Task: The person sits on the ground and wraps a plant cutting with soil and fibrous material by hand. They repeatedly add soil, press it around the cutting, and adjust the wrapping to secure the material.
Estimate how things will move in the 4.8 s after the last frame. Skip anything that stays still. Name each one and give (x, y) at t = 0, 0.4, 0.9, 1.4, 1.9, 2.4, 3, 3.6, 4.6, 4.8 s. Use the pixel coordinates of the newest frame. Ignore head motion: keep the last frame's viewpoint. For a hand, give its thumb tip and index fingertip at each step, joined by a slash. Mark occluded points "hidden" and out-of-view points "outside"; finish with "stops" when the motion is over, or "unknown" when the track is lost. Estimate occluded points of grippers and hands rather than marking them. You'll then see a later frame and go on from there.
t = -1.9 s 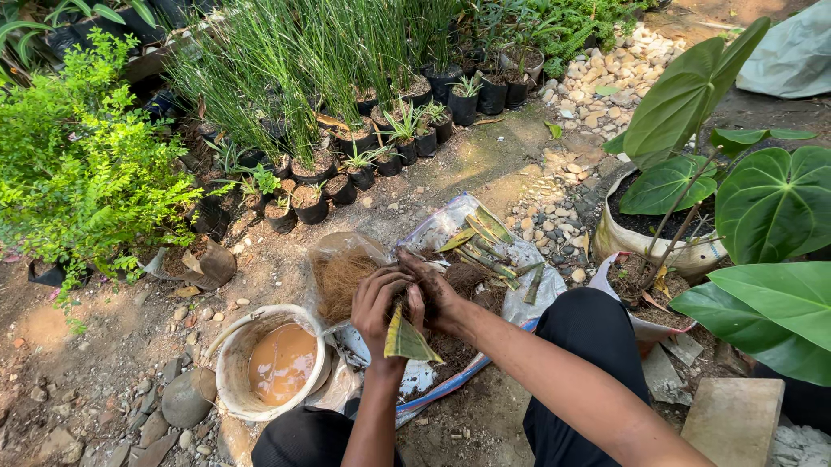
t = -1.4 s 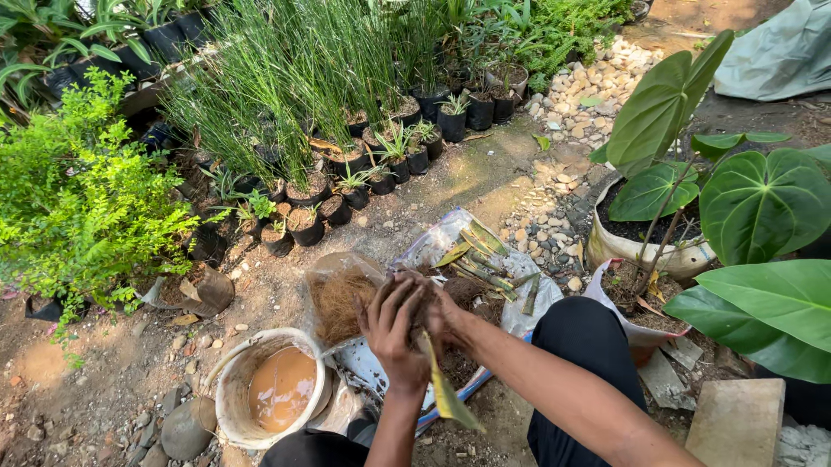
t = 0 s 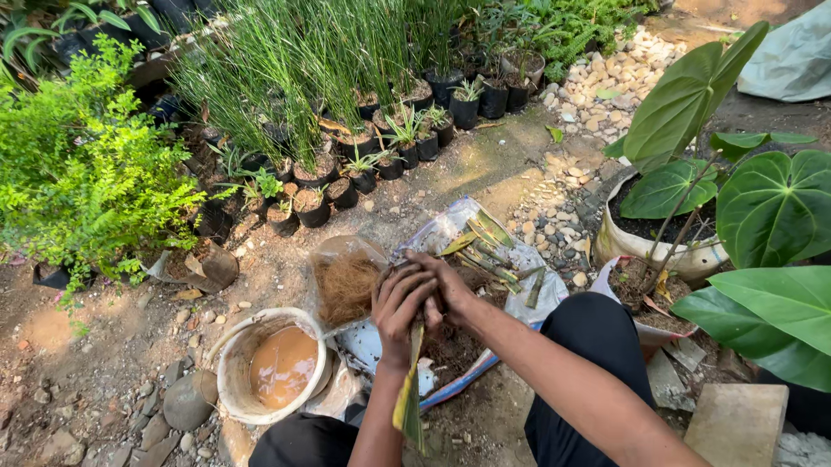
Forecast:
snake plant cutting with soil ball: (418, 318) (421, 315) (416, 314) (411, 280) (412, 300) (407, 303) (397, 285) (407, 306) (409, 293) (411, 287)
left hand: (435, 292)/(432, 281) (432, 290)/(432, 287) (438, 286)/(439, 277) (414, 265)/(386, 255) (423, 282)/(425, 281) (417, 281)/(421, 283) (400, 276)/(398, 269) (419, 282)/(408, 281) (405, 276)/(402, 271) (435, 281)/(414, 267)
right hand: (415, 256)/(404, 270) (417, 257)/(417, 269) (433, 255)/(417, 269) (444, 250)/(421, 254) (417, 255)/(401, 276) (419, 262)/(400, 278) (421, 251)/(399, 259) (422, 261)/(404, 276) (419, 256)/(399, 270) (423, 249)/(402, 264)

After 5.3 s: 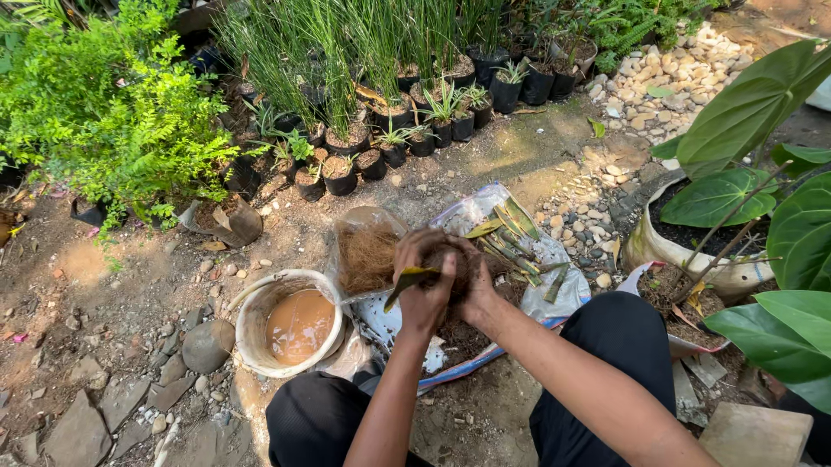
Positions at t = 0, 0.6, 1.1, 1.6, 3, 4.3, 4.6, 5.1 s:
snake plant cutting with soil ball: (436, 267) (431, 273) (414, 274) (434, 281) (454, 309) (439, 282) (445, 280) (447, 263)
left hand: (452, 257)/(440, 245) (434, 258)/(431, 253) (397, 249)/(397, 248) (429, 267)/(425, 260) (477, 327)/(463, 273) (449, 270)/(441, 248) (455, 285)/(441, 257) (471, 275)/(410, 242)
right hand: (456, 240)/(435, 249) (449, 245)/(432, 253) (443, 242)/(419, 253) (440, 256)/(426, 265) (483, 308)/(446, 249) (457, 235)/(429, 251) (465, 235)/(439, 245) (472, 220)/(442, 229)

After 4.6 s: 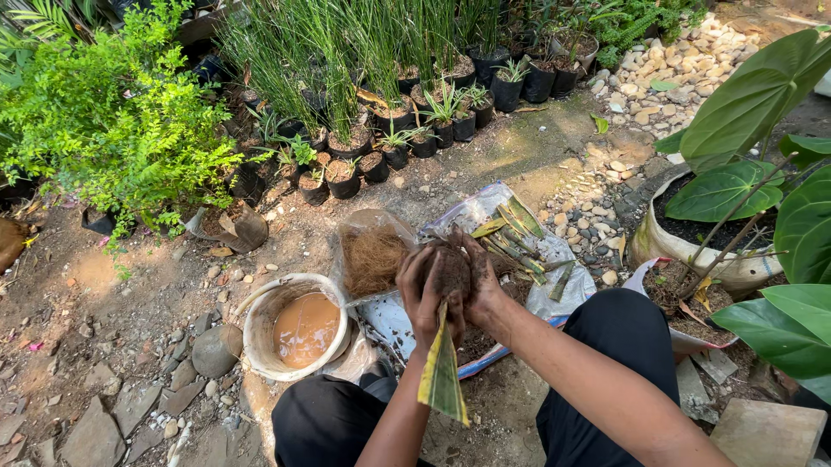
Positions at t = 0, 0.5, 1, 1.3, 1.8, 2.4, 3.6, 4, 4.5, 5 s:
snake plant cutting with soil ball: (445, 279) (448, 262) (390, 263) (395, 265) (398, 244) (395, 251) (415, 241) (399, 265) (398, 300) (401, 301)
left hand: (455, 284)/(441, 256) (470, 274)/(410, 241) (375, 262)/(375, 251) (379, 258)/(385, 248) (377, 237)/(393, 230) (371, 244)/(393, 241) (392, 227)/(415, 227) (372, 253)/(400, 245) (370, 288)/(391, 278) (376, 288)/(400, 279)
right hand: (466, 235)/(440, 244) (472, 219)/(442, 228) (469, 233)/(448, 233) (459, 274)/(454, 270) (453, 347)/(452, 329) (473, 328)/(480, 325) (466, 331)/(471, 326) (468, 306)/(487, 284) (471, 304)/(478, 291) (468, 304)/(466, 300)

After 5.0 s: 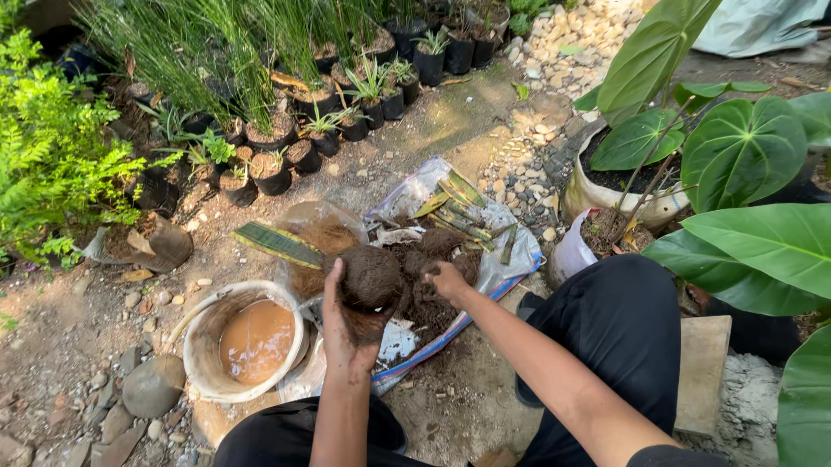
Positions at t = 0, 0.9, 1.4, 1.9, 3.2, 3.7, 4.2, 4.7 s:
snake plant cutting with soil ball: (364, 275) (375, 261) (385, 253) (380, 246) (385, 228) (381, 224) (381, 223) (387, 223)
left hand: (336, 264)/(358, 254) (352, 248)/(363, 241) (370, 239)/(383, 234) (364, 228)/(380, 225) (419, 244)/(351, 224) (401, 237)/(368, 220) (390, 234)/(363, 220) (418, 246)/(380, 216)
right hand: (421, 274)/(419, 271) (429, 236)/(414, 217) (427, 224)/(423, 203) (411, 247)/(402, 232) (428, 227)/(412, 208) (418, 226)/(410, 204) (419, 245)/(411, 208) (430, 226)/(418, 204)

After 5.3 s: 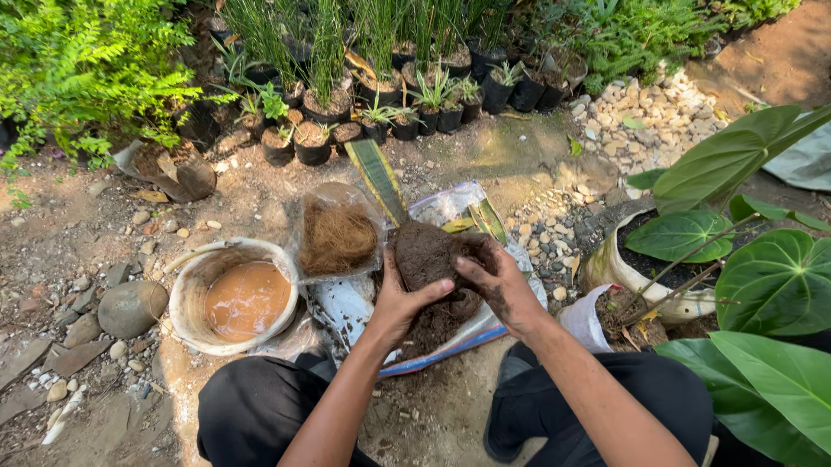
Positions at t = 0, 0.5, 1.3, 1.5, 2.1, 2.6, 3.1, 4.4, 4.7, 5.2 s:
snake plant cutting with soil ball: (422, 252) (434, 259) (445, 258) (446, 258) (448, 260) (444, 261) (442, 264) (457, 306) (458, 302) (472, 300)
left hand: (447, 290)/(409, 246) (462, 291)/(384, 246) (458, 300)/(429, 245) (466, 307)/(420, 242) (463, 298)/(420, 250) (467, 297)/(443, 253) (417, 276)/(401, 248) (478, 331)/(479, 301) (472, 326)/(477, 300) (498, 332)/(506, 307)
right hand: (462, 261)/(457, 242) (493, 237)/(459, 232) (471, 256)/(462, 231) (495, 261)/(465, 230) (475, 257)/(457, 241) (490, 251)/(452, 243) (507, 240)/(456, 235) (467, 266)/(448, 276) stops

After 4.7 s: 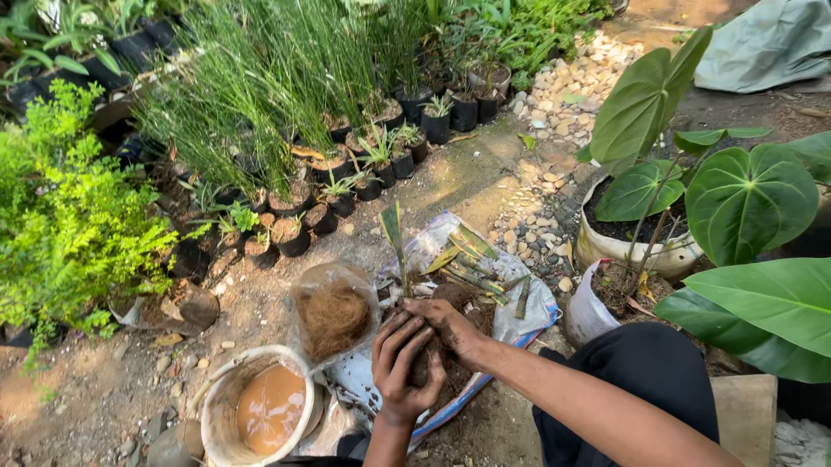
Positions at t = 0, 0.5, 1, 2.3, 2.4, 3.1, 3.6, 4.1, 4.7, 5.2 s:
snake plant cutting with soil ball: (415, 337) (430, 330) (423, 323) (365, 316) (359, 313) (352, 298) (355, 297) (354, 302) (342, 315) (337, 323)
left hand: (435, 354)/(427, 330) (459, 352)/(453, 327) (436, 335)/(426, 307) (331, 308)/(353, 300) (326, 306)/(351, 295) (322, 294)/(345, 284) (327, 295)/(348, 285) (325, 301)/(346, 290) (313, 308)/(337, 293) (306, 315)/(335, 302)
right hand: (411, 300)/(401, 316) (419, 300)/(410, 314) (414, 286)/(399, 303) (441, 361)/(442, 354) (445, 371)/(454, 364) (417, 328)/(400, 325) (415, 335)/(400, 336) (432, 350)/(430, 346) (432, 343)/(437, 336) (414, 304)/(411, 312)

